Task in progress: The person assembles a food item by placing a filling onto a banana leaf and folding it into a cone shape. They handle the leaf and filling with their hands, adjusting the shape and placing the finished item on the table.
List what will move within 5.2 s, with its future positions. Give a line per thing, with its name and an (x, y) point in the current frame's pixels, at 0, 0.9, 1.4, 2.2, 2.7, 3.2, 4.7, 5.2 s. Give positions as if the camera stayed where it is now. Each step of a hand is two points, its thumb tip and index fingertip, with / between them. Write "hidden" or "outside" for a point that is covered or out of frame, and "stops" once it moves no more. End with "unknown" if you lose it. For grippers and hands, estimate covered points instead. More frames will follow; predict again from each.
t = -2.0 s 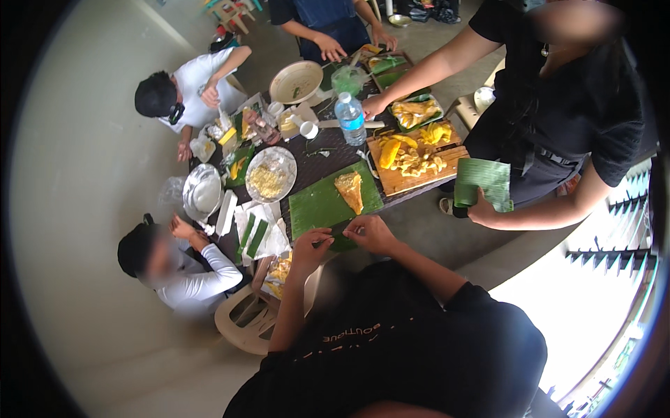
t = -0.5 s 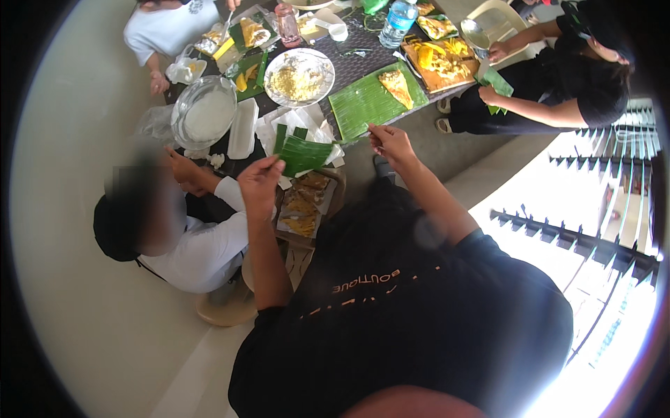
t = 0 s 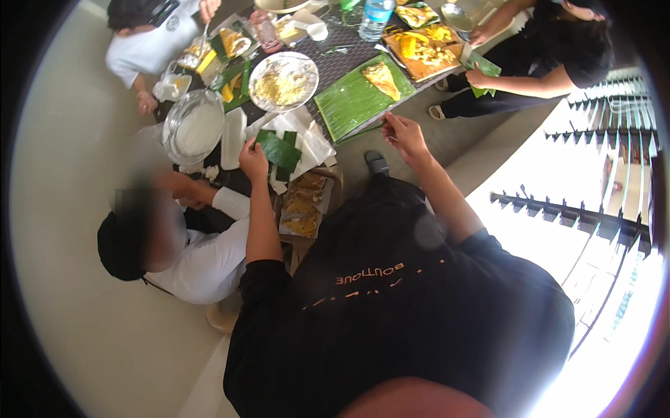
narrow banana leaf strip: (362, 132) (392, 104) (392, 105) (395, 115) stops
left hand: (257, 142)/(253, 138) (390, 118)/(388, 118) (396, 115)/(392, 115) (388, 120)/(385, 121) (388, 121)/(385, 122) (391, 124)/(387, 124) (391, 120)/(388, 121) (387, 120)/(383, 122)
right hand: (388, 113)/(381, 121) (406, 93)/(399, 101) (403, 108)/(399, 107) (408, 111)/(405, 111) (409, 109)/(406, 110) (412, 111)/(410, 112) stops

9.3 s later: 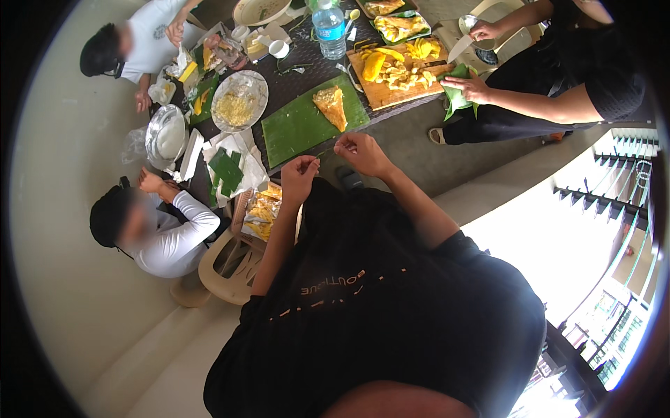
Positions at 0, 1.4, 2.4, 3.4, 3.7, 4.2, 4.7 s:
narrow banana leaf strip: (320, 156) (320, 150) (316, 148) (254, 199) (232, 211) (225, 214) (263, 189)
thin banana leaf sliver: hidden hidden hidden (286, 163) (261, 148) (248, 139) hidden
left hand: (317, 160)/(316, 161) (316, 156)/(316, 156) (311, 154)/(312, 156) (250, 200)/(253, 200) (231, 213)/(234, 213) (222, 214)/(225, 215) (262, 191)/(265, 192)

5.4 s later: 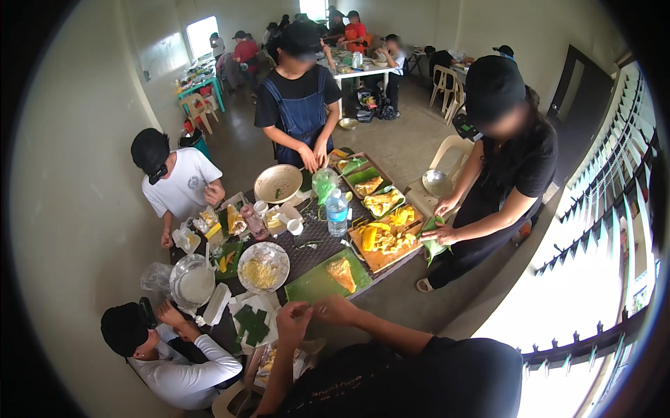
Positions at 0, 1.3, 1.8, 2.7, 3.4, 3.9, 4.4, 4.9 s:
narrow banana leaf strip: (312, 308) (369, 289) (315, 321) (316, 334) (332, 331) (339, 328) (336, 322) (338, 313)
left hand: (311, 310)/(308, 307) (366, 293)/(362, 292) (313, 325)/(311, 322) (315, 338)/(313, 335) (330, 336)/(329, 330) (335, 333)/(336, 326) (330, 327)/(329, 324) (335, 313)/(333, 309)
right hand: (314, 313)/(315, 309) (372, 290)/(370, 287) (319, 322)/(321, 319) (319, 336)/(323, 333) (337, 332)/(337, 330) (340, 329)/(342, 324) (340, 324)/(342, 319) (356, 318)/(357, 315)

